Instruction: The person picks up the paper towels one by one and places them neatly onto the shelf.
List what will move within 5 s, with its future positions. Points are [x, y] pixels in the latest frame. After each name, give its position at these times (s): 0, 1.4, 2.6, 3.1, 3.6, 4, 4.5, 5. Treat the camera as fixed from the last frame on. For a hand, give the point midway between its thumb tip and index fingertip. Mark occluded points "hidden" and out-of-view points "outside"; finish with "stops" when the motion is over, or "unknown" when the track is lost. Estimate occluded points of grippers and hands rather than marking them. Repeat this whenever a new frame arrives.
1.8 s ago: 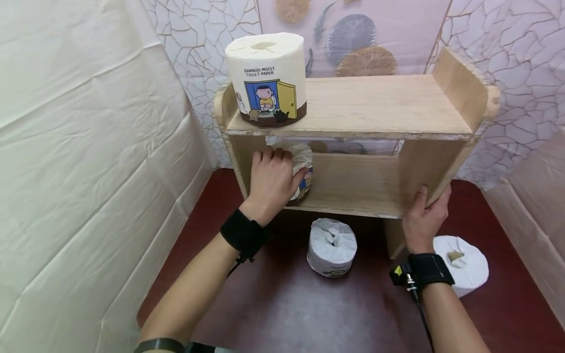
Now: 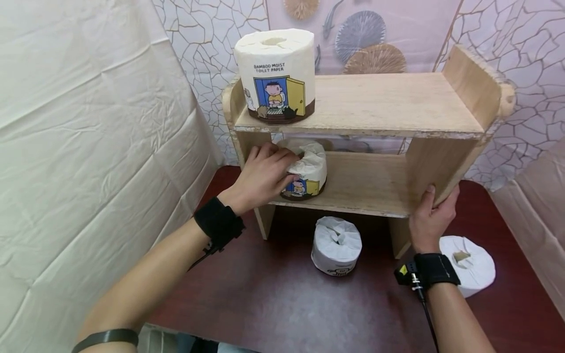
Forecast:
left hand: [304, 168] [299, 167] [283, 177] [262, 173] [253, 156] [259, 155] [262, 160] [263, 160]
right hand: [443, 177] [442, 178] [444, 179] [443, 179] [443, 180] [444, 181] [444, 182] [433, 194]

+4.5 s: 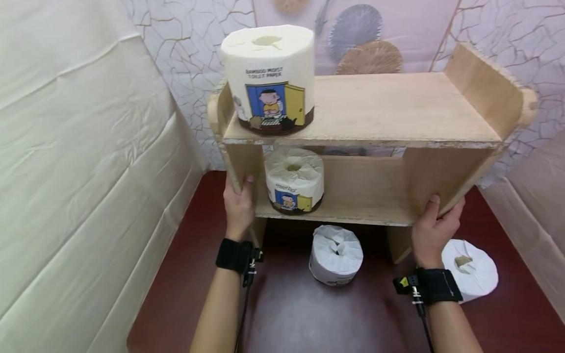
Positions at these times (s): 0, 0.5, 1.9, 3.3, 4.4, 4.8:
white toilet paper roll with black cartoon print: [467, 271] [467, 271] [452, 272] [451, 275] [453, 271] [461, 269]
right hand: [447, 187] [435, 199] [458, 259] [452, 279] [455, 275] [464, 276]

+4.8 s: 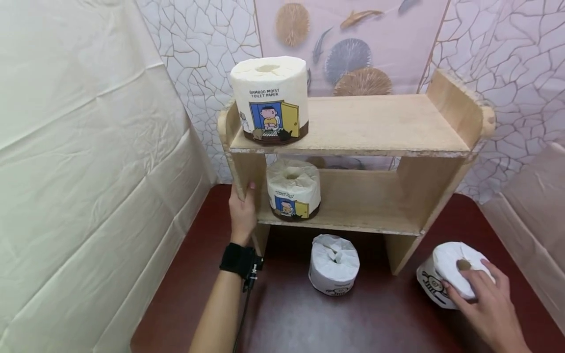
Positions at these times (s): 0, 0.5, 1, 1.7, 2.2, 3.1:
white toilet paper roll with black cartoon print: [453, 276] [461, 266] [473, 253] [485, 239] [488, 236] [499, 228]
right hand: [456, 282] [464, 275] [478, 264] [492, 250] [498, 247] [508, 237]

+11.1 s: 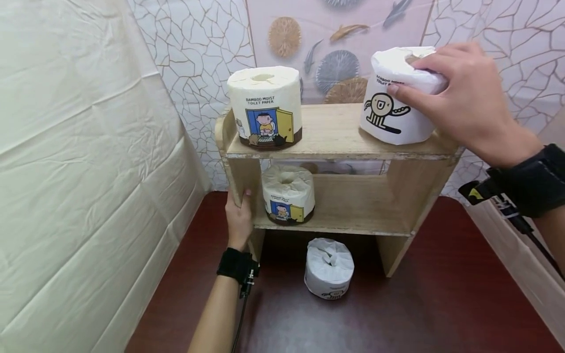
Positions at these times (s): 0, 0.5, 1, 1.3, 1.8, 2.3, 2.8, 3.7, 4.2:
right hand: [407, 80] [397, 85] [397, 86] [404, 76] [436, 69] [430, 81] [422, 86] stops

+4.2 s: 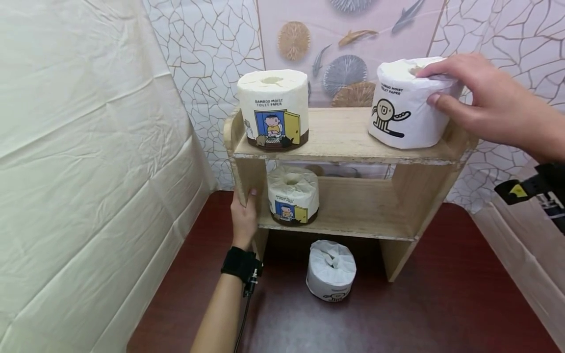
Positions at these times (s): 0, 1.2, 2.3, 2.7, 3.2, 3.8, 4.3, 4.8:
right hand: [429, 90] [424, 83] [415, 84] [403, 88] [420, 86] [436, 91] stops

